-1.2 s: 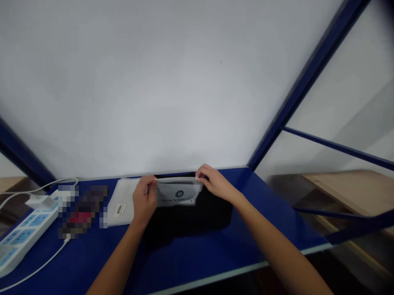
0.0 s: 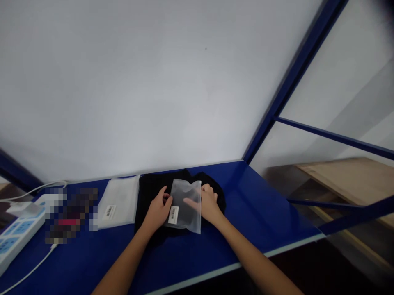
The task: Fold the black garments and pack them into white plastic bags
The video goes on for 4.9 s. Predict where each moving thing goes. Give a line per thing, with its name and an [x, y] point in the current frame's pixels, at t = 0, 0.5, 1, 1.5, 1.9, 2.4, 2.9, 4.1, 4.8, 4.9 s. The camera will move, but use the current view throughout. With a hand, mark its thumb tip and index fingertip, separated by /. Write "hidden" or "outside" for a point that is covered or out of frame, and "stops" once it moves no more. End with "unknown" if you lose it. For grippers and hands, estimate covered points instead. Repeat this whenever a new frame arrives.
frosted white plastic bag with logo: [185, 206] [173, 201] [122, 201] [122, 204] [116, 203] stops
left hand: [170, 196]/[168, 186] [154, 185]/[160, 191] [105, 185]/[106, 184] [134, 194]/[134, 185] [133, 188]/[137, 184] [149, 196]/[146, 183] [150, 198]/[145, 181] [143, 205]/[145, 209] [146, 211]/[146, 203] [141, 210]/[141, 201]
right hand: [186, 199]/[191, 193] [180, 192]/[181, 187] [186, 178]/[189, 177] [183, 187]/[183, 181] [178, 189]/[175, 178] [182, 194]/[173, 191] [169, 207]/[168, 199] [211, 187]/[209, 186] [204, 199]/[206, 196] [205, 197]/[207, 195]

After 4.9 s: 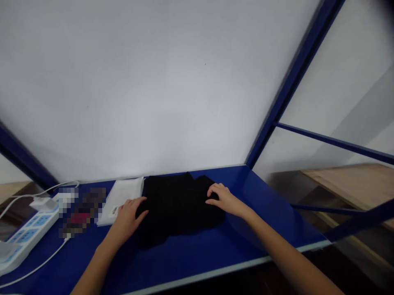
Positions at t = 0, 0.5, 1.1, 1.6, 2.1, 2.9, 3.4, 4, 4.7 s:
left hand: [145, 209]/[146, 200] [146, 175]/[145, 175] [140, 223]/[142, 223] [176, 196]/[177, 188] [174, 195]/[168, 184] [193, 222]/[193, 205] [182, 217]/[185, 217] [188, 224]/[184, 220] [164, 201]/[168, 200]
right hand: [206, 199]/[208, 197] [209, 173]/[209, 176] [229, 205]/[221, 209] [187, 197]/[186, 187] [194, 195]/[198, 180] [223, 179]/[220, 186] [202, 208]/[204, 210] [201, 206]/[197, 205] [202, 200]/[201, 196]

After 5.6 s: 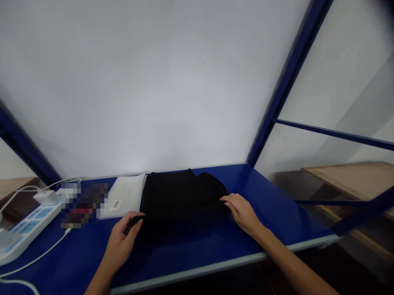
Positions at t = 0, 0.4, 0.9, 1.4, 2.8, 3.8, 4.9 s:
left hand: [142, 219]/[144, 218] [148, 176]/[143, 174] [167, 205]/[171, 194] [153, 203]/[158, 200] [171, 197]/[171, 190] [174, 205]/[177, 192] [169, 205]/[172, 188]
right hand: [226, 202]/[219, 201] [204, 171]/[203, 173] [207, 194]/[204, 187] [209, 184]/[210, 186] [217, 182]/[224, 184] [216, 171]/[215, 171] [215, 189]/[203, 180]

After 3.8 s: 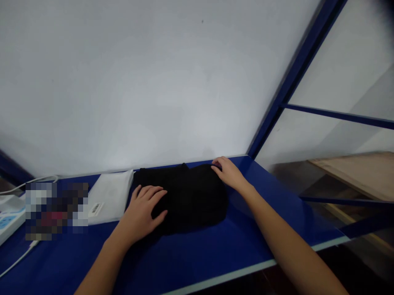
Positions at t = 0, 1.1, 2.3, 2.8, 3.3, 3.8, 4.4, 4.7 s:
black garment: [180, 201] [180, 200] [176, 203] [173, 209] [171, 220] [177, 205] [178, 200] [175, 202]
left hand: [162, 208]/[167, 193] [157, 208]/[161, 187] [134, 235]/[143, 233] [132, 236]/[142, 236] [131, 245]/[138, 226] [150, 199]/[149, 202] [186, 186]/[187, 178] [203, 185]/[202, 178]
right hand: [213, 167]/[212, 165] [211, 187]/[197, 177] [157, 218]/[166, 209] [177, 205]/[169, 205] [209, 223]/[200, 209] [215, 203]/[217, 201] [210, 178]/[206, 165] [210, 178]/[208, 171]

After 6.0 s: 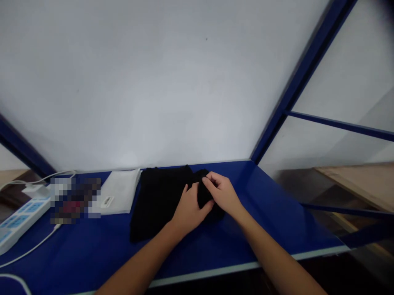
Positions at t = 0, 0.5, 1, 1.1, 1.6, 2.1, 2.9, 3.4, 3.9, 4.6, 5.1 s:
frosted white plastic bag with logo: [118, 192] [118, 192] [118, 192] [118, 192] [118, 192] [118, 192] [118, 192] [116, 194] [116, 194] [166, 184] [168, 179]
left hand: [212, 201]/[206, 184] [169, 186]/[170, 176] [187, 207]/[189, 197] [193, 220]/[193, 199] [168, 196]/[171, 187] [180, 203]/[180, 191] [176, 193]/[179, 189] [134, 185]/[128, 190] [126, 188]/[125, 190] [160, 202]/[169, 200] [164, 192]/[168, 192]
right hand: [203, 177]/[208, 187] [186, 197]/[183, 182] [195, 207]/[187, 195] [195, 201]/[189, 197] [184, 194]/[185, 186] [182, 191]/[179, 185] [185, 196]/[170, 187] [198, 199]/[177, 193] [199, 202]/[176, 192] [174, 213]/[162, 207] [173, 208]/[163, 206]

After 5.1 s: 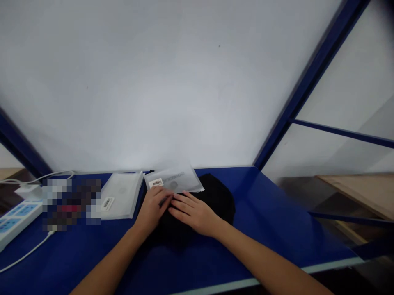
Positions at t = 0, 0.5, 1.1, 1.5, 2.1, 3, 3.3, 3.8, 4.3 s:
frosted white plastic bag with logo: [174, 183] [173, 185] [166, 186] [165, 187] [168, 189] [172, 191] [169, 192] [170, 195] [190, 208]
left hand: [171, 196]/[174, 196] [164, 202]/[170, 197] [156, 200]/[162, 196] [164, 205]/[175, 198] [173, 192]/[174, 194] [185, 208]/[189, 201] [185, 200]/[190, 200] [188, 203]/[191, 206] [157, 182]/[158, 185]
right hand: [181, 214]/[169, 211] [185, 191]/[179, 190] [170, 198]/[168, 193] [190, 198]/[187, 195] [186, 197]/[187, 199] [198, 204]/[194, 205] [198, 199]/[192, 196] [197, 203]/[194, 207] [215, 180]/[218, 185]

